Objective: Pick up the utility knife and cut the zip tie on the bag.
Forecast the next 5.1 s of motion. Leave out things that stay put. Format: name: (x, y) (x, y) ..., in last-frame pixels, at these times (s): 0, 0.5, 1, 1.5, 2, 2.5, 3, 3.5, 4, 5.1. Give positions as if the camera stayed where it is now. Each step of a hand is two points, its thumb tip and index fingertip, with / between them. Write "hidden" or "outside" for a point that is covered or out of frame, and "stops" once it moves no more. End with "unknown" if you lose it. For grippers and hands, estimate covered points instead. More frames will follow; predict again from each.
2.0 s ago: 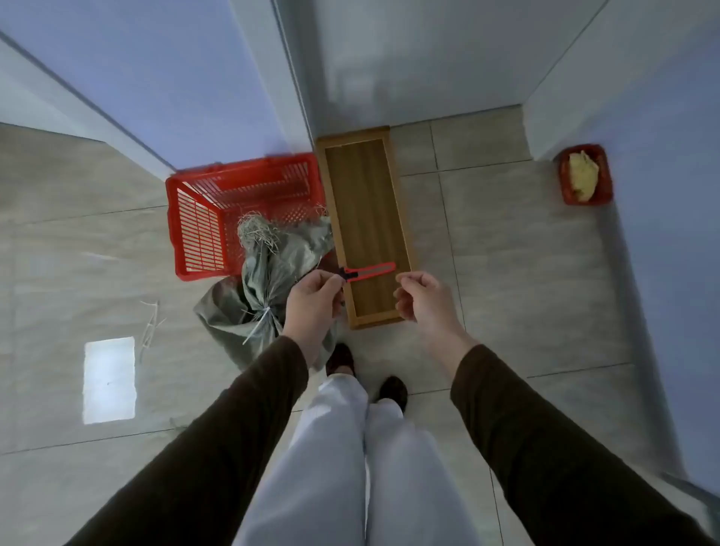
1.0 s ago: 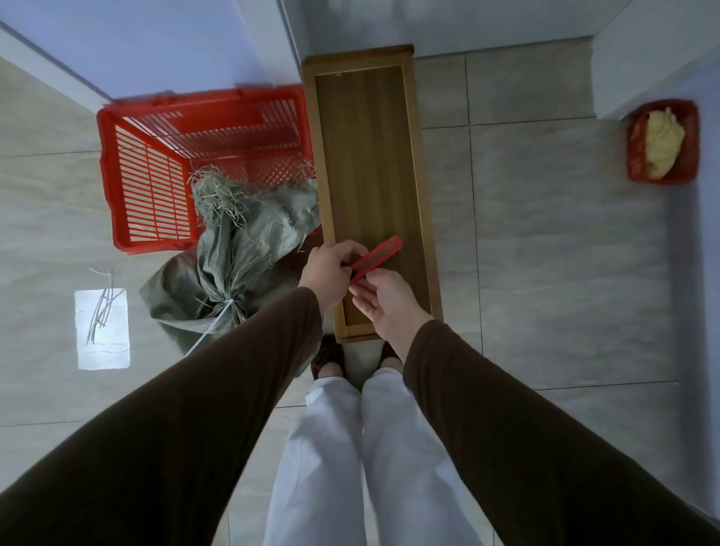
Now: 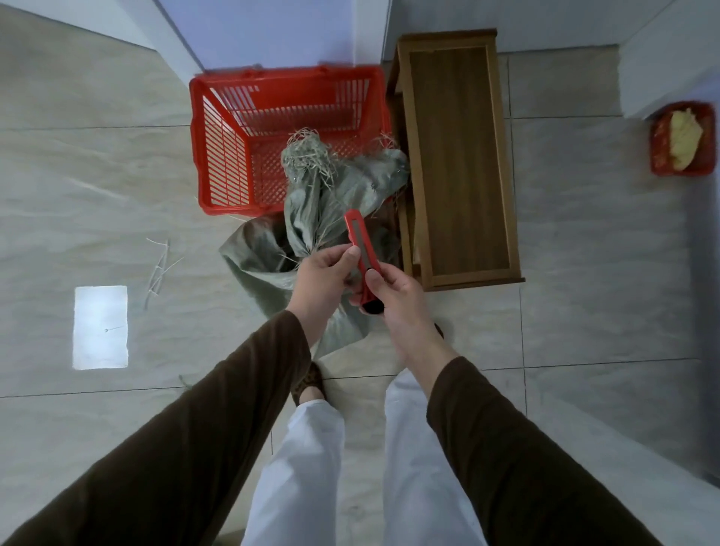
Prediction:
red utility knife: (363, 259) (350, 291) (342, 275) (331, 236) (348, 216) (354, 203) (350, 232) (350, 236) (353, 240) (361, 237)
gray-green woven sack: (309, 242) (309, 242) (309, 242) (320, 256) (331, 250) (332, 257) (337, 254) (336, 258) (337, 260) (347, 258)
white zip tie: (292, 260) (292, 260) (300, 263) (319, 247) (363, 215) (339, 198) (349, 179) (350, 177) (352, 180) (364, 171)
left hand: (354, 250)/(371, 258) (344, 291)/(358, 294) (274, 266)/(279, 268) (314, 240)/(310, 233) (329, 233)/(330, 200) (326, 223)/(312, 201) (324, 208)/(316, 198) (323, 212)/(317, 199) (325, 212)/(318, 198) (329, 210)/(330, 198)
right hand: (368, 270)/(358, 267) (352, 294)/(350, 306) (337, 276)/(339, 274) (311, 233)/(316, 233) (330, 211)/(335, 208) (337, 207)/(349, 207) (344, 233)/(344, 234) (336, 226)/(335, 233) (335, 228)/(333, 236) (345, 221)/(344, 230)

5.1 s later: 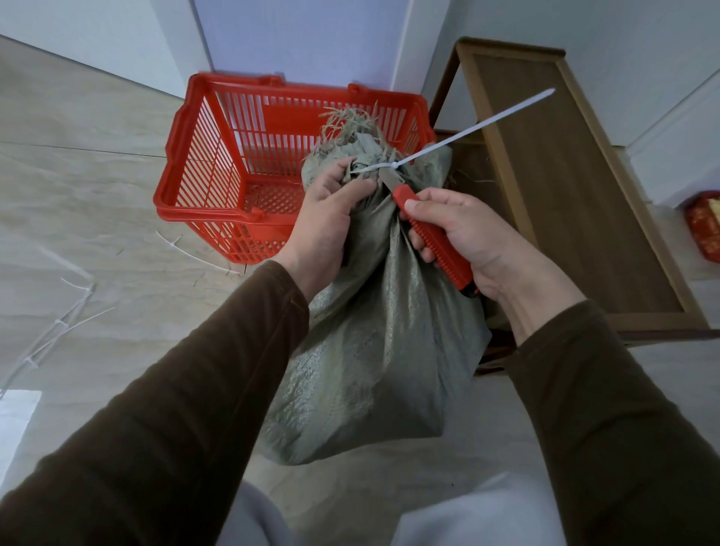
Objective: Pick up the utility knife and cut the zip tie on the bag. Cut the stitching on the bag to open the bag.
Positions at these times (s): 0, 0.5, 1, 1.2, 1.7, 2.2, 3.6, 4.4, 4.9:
red utility knife: (431, 233) (423, 216) (429, 234) (430, 236) (416, 201) (425, 210) (420, 220) (525, 160) hidden
gray-green woven sack: (377, 304) (374, 309) (377, 316) (380, 318) (359, 295) (334, 290) (339, 318) (410, 149) hidden
white zip tie: (428, 150) (435, 160) (448, 168) (450, 184) (379, 172) (381, 175) hidden hidden hidden
left hand: (374, 190)/(378, 170) (380, 195)/(376, 183) (393, 228)/(410, 204) (396, 217)/(405, 206) (361, 194)/(365, 194) (360, 192)/(357, 176) (154, 169)/(161, 187) (297, 139)/(277, 131) unknown
right hand: (402, 204)/(401, 219) (405, 198)/(405, 216) (401, 210)/(408, 221) (408, 206)/(403, 220) (393, 189)/(399, 200) (397, 166)/(398, 184) (383, 199)/(395, 185) (481, 59)/(484, 70) unknown

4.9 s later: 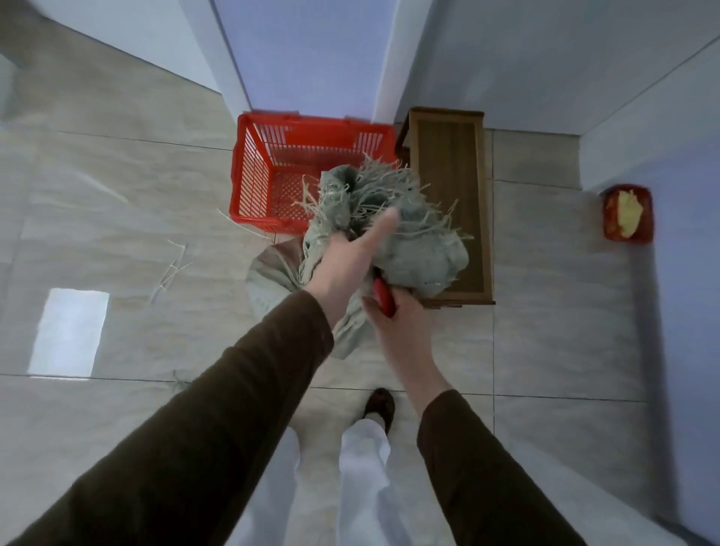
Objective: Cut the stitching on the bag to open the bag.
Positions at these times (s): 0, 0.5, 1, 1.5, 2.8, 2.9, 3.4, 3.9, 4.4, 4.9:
red utility knife: (384, 296) (485, 351) (425, 290) (447, 347) (486, 326) (488, 327) (533, 279) (467, 345) (472, 335) (461, 336)
gray-green woven sack: (360, 248) (388, 268) (376, 293) (373, 305) (401, 308) (388, 304) (390, 299) (387, 293) (389, 292) (396, 295)
left hand: (403, 211)/(376, 225) (376, 266)/(391, 272) (395, 283)/(408, 287) (369, 312)/(382, 299) (386, 314)/(379, 282) (431, 329)/(433, 319) (409, 339)/(411, 350) (399, 329)/(401, 335) (417, 330)/(415, 345) (432, 335)/(435, 355)
right hand: (362, 296)/(368, 302) (458, 314)/(451, 326) (398, 300)/(384, 285) (399, 323)/(402, 305) (457, 300)/(451, 284) (458, 300)/(454, 282) (502, 277)/(525, 256) (449, 356)/(446, 336) (479, 333)/(432, 307) (459, 335)/(444, 323)

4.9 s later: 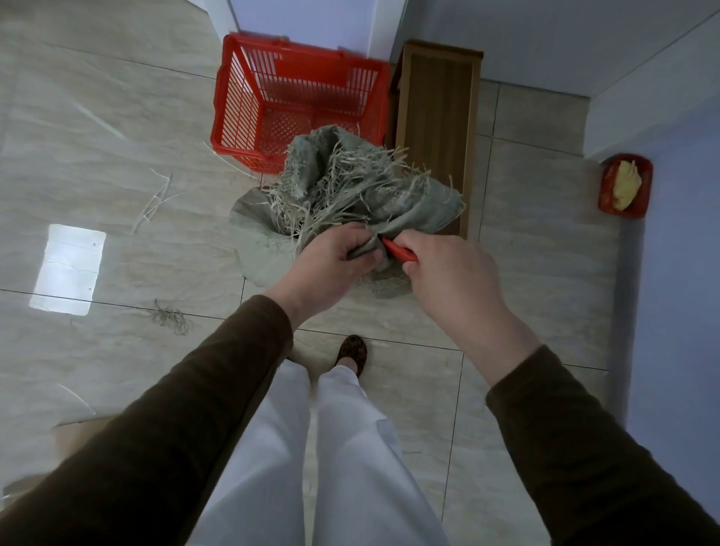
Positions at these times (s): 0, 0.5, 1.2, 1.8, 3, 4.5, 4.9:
red utility knife: (407, 256) (414, 280) (413, 248) (411, 257) (404, 207) (374, 238) (402, 222)
gray-green woven sack: (343, 206) (334, 224) (318, 210) (315, 226) (331, 225) (339, 223) (323, 230)
left hand: (378, 252)/(374, 266) (373, 252)/(373, 265) (360, 230)/(361, 239) (358, 282)/(352, 290) (302, 172)/(353, 197) (347, 250)/(353, 244) (298, 249)/(302, 247)
right hand: (404, 254)/(392, 243) (394, 263)/(392, 257) (406, 246)/(409, 238) (355, 204)/(369, 234) (346, 234)/(412, 160) (364, 248)/(344, 227) (382, 235)/(381, 227)

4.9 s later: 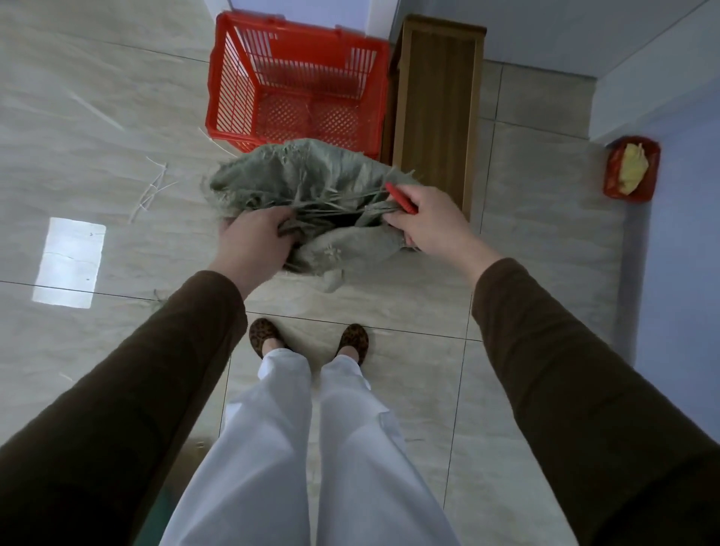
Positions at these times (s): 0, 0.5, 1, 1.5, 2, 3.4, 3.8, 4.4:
red utility knife: (403, 202) (430, 221) (427, 192) (433, 199) (459, 134) (420, 150) (436, 153) (413, 218)
gray-green woven sack: (321, 212) (341, 228) (342, 209) (357, 219) (371, 219) (376, 224) (374, 233) (362, 225)
left hand: (295, 231)/(299, 229) (284, 240)/(308, 182) (249, 219)/(272, 216) (342, 181)/(326, 175) (331, 162)/(355, 174) (364, 189)/(357, 182) (352, 203)/(359, 187) (335, 191)/(341, 181)
right hand: (381, 215)/(381, 207) (413, 242)/(414, 240) (394, 172)/(398, 178) (401, 153)/(405, 173) (463, 133)/(449, 132) (386, 154)/(390, 166) (401, 163)/(418, 161) (401, 229)/(402, 207)

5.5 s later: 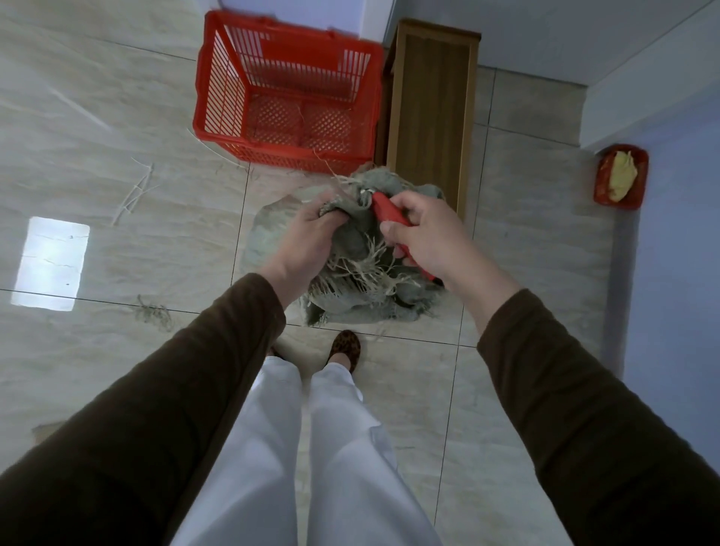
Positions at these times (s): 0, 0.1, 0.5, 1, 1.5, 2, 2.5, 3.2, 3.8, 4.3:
red utility knife: (399, 231) (402, 244) (395, 223) (398, 183) (446, 193) (482, 171) (432, 197) (458, 183) (437, 201) (496, 100)
gray-green woven sack: (349, 248) (348, 252) (350, 256) (356, 253) (356, 245) (355, 234) (343, 227) (343, 225) (337, 240) (333, 173)
left hand: (346, 215)/(365, 210) (356, 217)/(363, 206) (354, 219)/(360, 213) (349, 216)/(365, 199) (279, 224)/(295, 186) (244, 207)/(215, 172) (346, 235)/(262, 217) (259, 168)/(271, 166) (256, 169)/(299, 184) (304, 77)/(322, 99)
right hand: (382, 222)/(380, 210) (382, 227)/(381, 217) (384, 227)/(391, 210) (369, 207)/(390, 174) (416, 191)/(425, 182) (457, 181)/(466, 185) (392, 174)/(395, 190) (409, 153)/(415, 177) (386, 181)/(383, 198) (458, 70)/(448, 102)

